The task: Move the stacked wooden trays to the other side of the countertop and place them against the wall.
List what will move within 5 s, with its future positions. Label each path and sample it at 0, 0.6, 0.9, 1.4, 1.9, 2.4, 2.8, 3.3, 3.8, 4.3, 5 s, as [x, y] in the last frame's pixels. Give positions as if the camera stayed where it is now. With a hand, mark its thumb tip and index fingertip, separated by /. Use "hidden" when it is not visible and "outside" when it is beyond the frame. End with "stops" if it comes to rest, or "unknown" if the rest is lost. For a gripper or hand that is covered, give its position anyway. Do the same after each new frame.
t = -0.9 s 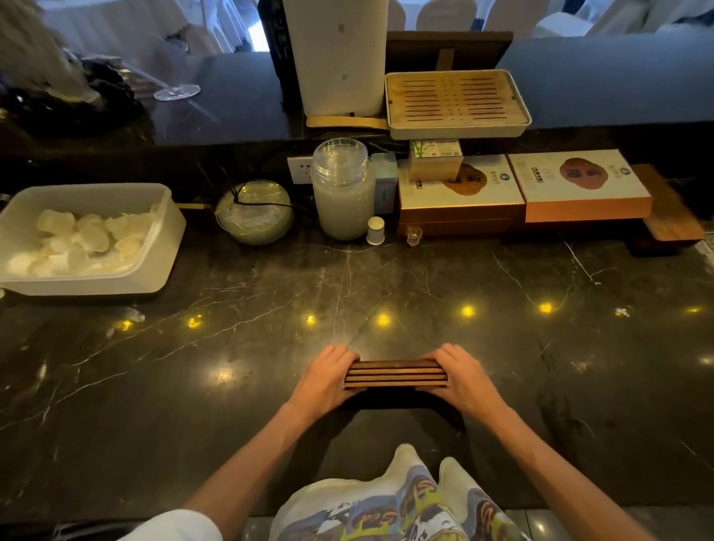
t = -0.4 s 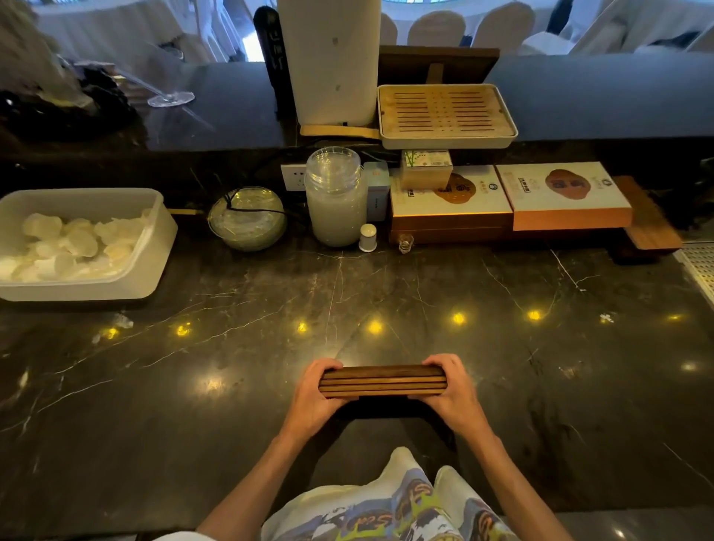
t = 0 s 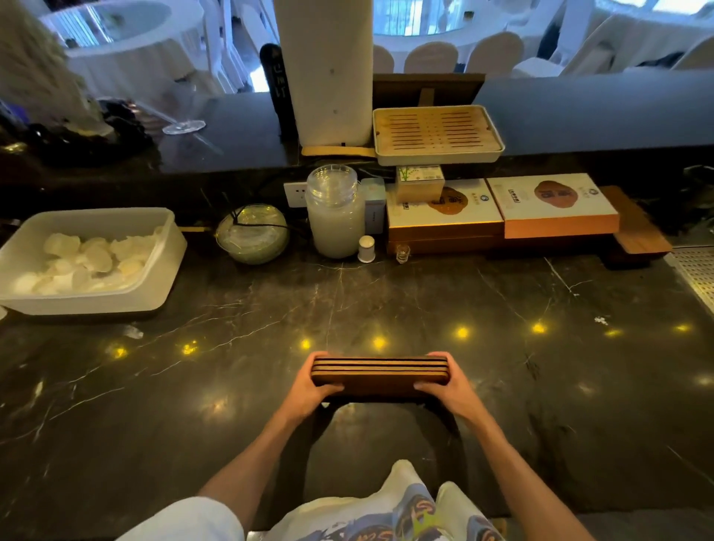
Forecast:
stack of wooden trays: [379, 374] [439, 415] [463, 432] outside outside outside outside outside [681, 202] [638, 207] [639, 205]
left hand: [342, 391]/[334, 360] [395, 384]/[380, 368] [423, 389]/[417, 393] outside outside outside outside outside [685, 224]/[634, 241] [651, 236]/[637, 242] [624, 220]/[632, 228]
right hand: [417, 390]/[425, 363] [483, 420]/[476, 406] [517, 458]/[515, 432] outside outside outside outside outside [691, 207]/[678, 215] [647, 209]/[641, 211] [650, 206]/[636, 208]

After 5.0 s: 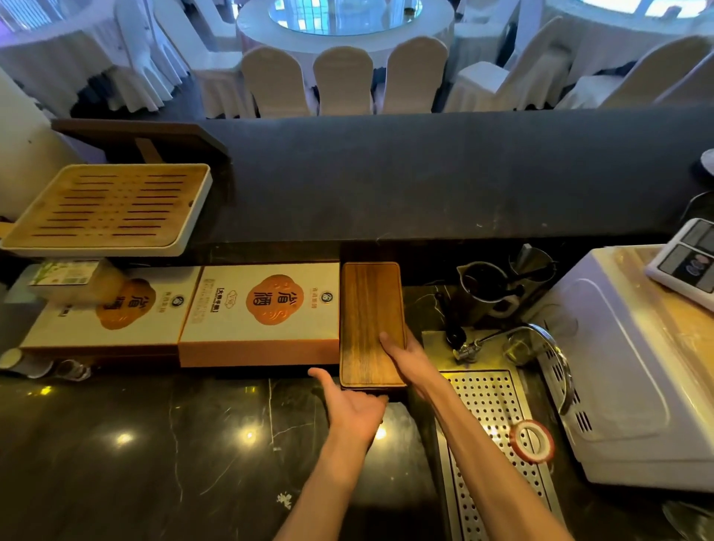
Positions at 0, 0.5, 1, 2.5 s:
left hand: [315, 361]/[365, 355] [337, 348]/[358, 364] [334, 368]/[349, 383] [362, 362]/[355, 365]
right hand: [377, 331]/[389, 320] [373, 329]/[387, 318] [373, 325]/[387, 330] [375, 359]/[382, 361]

